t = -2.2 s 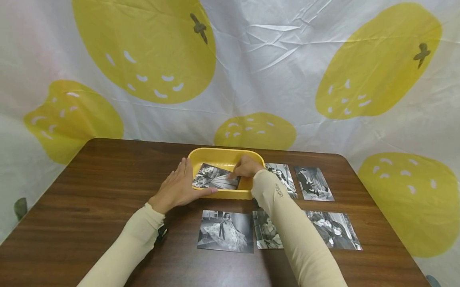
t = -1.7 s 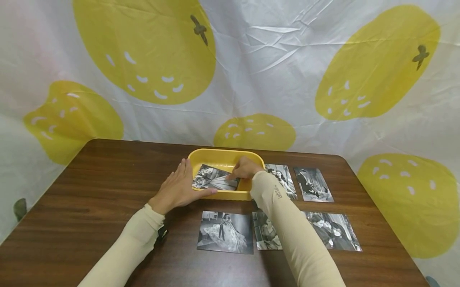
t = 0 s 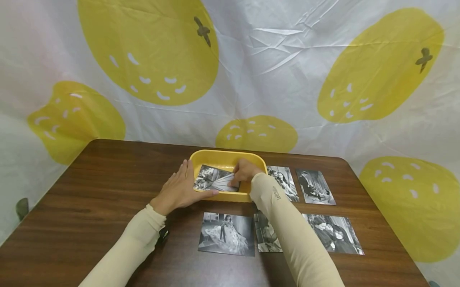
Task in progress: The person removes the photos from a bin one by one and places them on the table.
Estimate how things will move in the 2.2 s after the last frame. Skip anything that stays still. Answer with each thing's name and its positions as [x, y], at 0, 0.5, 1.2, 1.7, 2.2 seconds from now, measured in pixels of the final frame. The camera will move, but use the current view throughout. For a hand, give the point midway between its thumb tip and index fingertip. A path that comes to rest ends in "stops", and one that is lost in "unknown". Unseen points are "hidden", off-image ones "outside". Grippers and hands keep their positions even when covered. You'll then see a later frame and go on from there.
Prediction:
black-and-white photo of a flowing white gown: [218, 180] [217, 178] [218, 175] [224, 169] [246, 153]
right hand: [234, 178] [234, 176] [235, 173] [242, 164] [264, 153]

